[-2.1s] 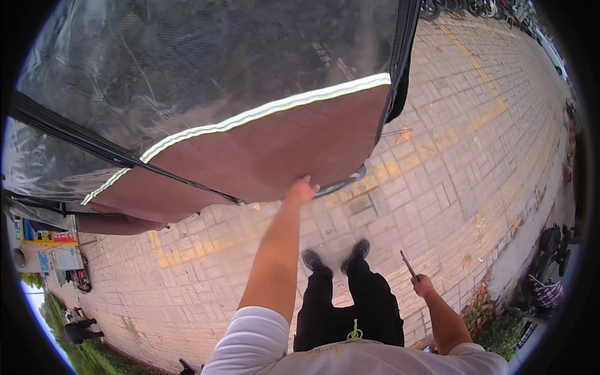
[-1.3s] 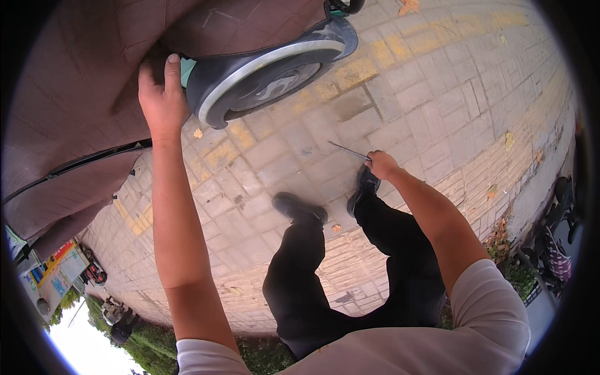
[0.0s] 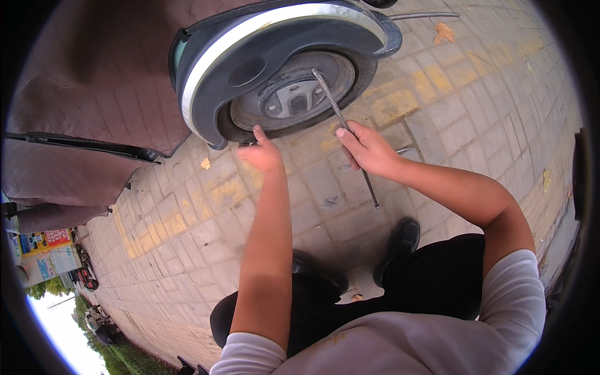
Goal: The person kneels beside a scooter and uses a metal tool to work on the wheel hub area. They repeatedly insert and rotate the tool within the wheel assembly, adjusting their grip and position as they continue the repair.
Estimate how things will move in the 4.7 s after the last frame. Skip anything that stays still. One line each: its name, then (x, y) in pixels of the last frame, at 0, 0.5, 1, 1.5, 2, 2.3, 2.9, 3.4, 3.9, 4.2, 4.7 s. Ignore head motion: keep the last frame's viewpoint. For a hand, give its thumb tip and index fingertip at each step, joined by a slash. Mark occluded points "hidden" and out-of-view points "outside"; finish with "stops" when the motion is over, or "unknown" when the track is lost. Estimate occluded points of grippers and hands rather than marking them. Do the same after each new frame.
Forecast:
long metal rod tool: (351, 136) (281, 164) (282, 173) (286, 175) (284, 161) (277, 163) (277, 162) (280, 162) (279, 161) (278, 159) (272, 161)
left hand: (258, 125)/(247, 143) (263, 126)/(270, 127) (260, 135)/(254, 132) (292, 134)/(271, 118) (301, 185)/(282, 150) (293, 200)/(276, 166) (299, 200)/(284, 166) unknown
right hand: (340, 130)/(347, 146) (273, 150)/(269, 151) (269, 137)/(261, 139) (273, 111)/(251, 108) (264, 100)/(258, 99) (249, 106)/(242, 105) (248, 104)/(242, 109) (249, 103)/(243, 113) (247, 101)/(242, 112) (246, 102)/(241, 110) (245, 102)/(237, 106)

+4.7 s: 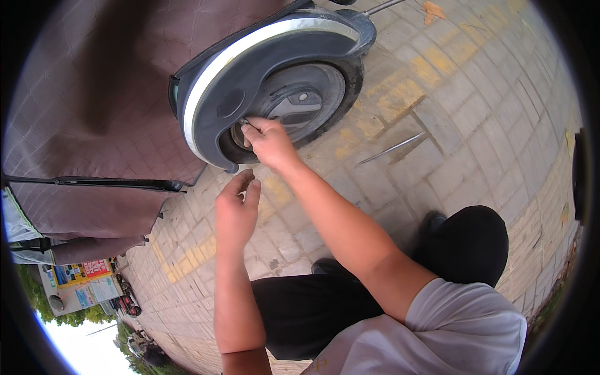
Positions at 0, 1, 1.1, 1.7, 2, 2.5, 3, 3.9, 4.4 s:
long metal rod tool: (281, 176) (278, 188) (277, 190) (275, 191) stops
left hand: (257, 183)/(251, 173) (286, 210)/(296, 212) (282, 207)/(299, 207) (280, 206)/(297, 203) (284, 209)/(294, 206) (282, 213)/(289, 209) (282, 212)/(290, 204) (278, 215)/(285, 207) (279, 216)/(286, 206)
right hand: (245, 126)/(240, 131) (239, 126)/(235, 138) (239, 127)/(236, 140) (242, 143)/(236, 142) (254, 164)/(255, 165) (259, 171)/(261, 182) stops

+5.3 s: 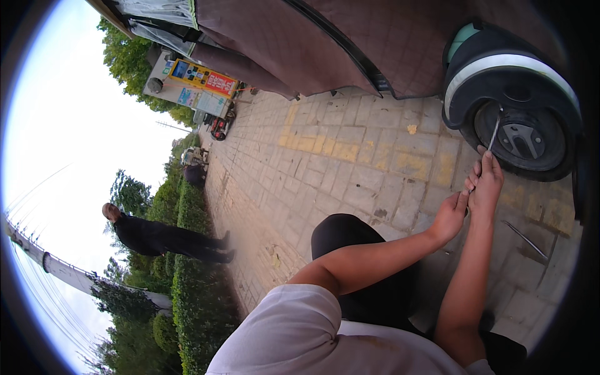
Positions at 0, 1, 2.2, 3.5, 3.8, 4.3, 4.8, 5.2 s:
long metal rod tool: (478, 173) (480, 176) (480, 176) (463, 173) stops
left hand: (465, 190)/(465, 208) (466, 190)/(466, 207) (468, 189)/(467, 206) (450, 190)/(454, 198) (446, 193)/(453, 195) (449, 194)/(455, 201) (447, 194)/(455, 196) (448, 194)/(455, 195)

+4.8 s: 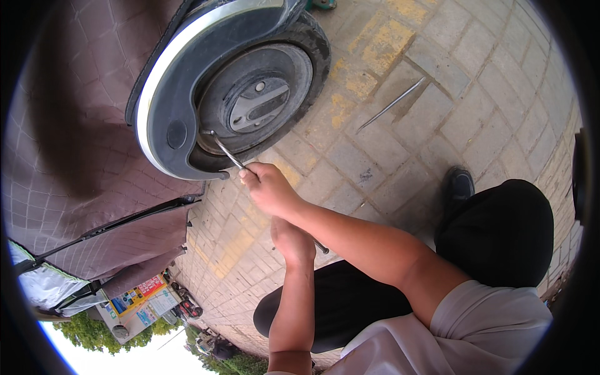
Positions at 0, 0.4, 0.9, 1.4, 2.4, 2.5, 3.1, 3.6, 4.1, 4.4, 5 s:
long metal rod tool: (268, 191) (268, 192) (267, 193) (267, 194) (258, 207) (256, 207) (265, 201) (265, 201) (265, 203) (268, 203) (272, 203)
left hand: (281, 212)/(290, 201) (281, 212)/(289, 201) (280, 211)/(288, 201) (278, 213)/(285, 203) (275, 230)/(281, 220) (274, 231)/(278, 221) (270, 221)/(288, 224) (274, 217)/(292, 227) (273, 220)/(293, 227) (275, 217)/(293, 230) (279, 214)/(297, 221)
right hand: (241, 172)/(247, 183) (242, 171)/(246, 183) (241, 172)/(248, 183) (241, 174)/(247, 185) (239, 186)/(238, 192) (240, 187)/(239, 194) (240, 177)/(244, 191) (241, 169)/(241, 182) stops

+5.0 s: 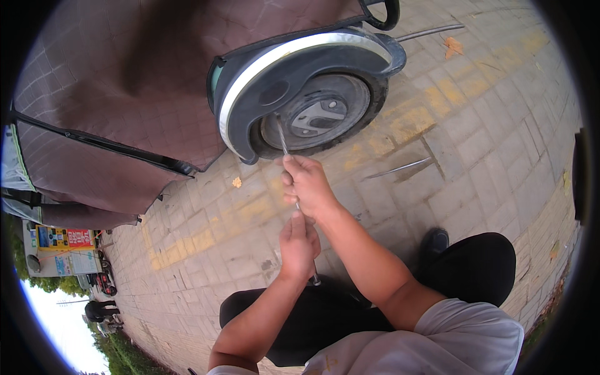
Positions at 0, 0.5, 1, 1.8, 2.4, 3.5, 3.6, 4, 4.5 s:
left hand: (296, 211)/(309, 223) (302, 211)/(319, 221) (305, 211)/(322, 221) (306, 211)/(316, 219) (301, 211)/(316, 213) (303, 211)/(314, 219) stops
right hand: (286, 156)/(278, 165) (286, 155)/(287, 174) (292, 175)/(288, 183) (293, 179)/(293, 188) (290, 180)/(289, 188) stops

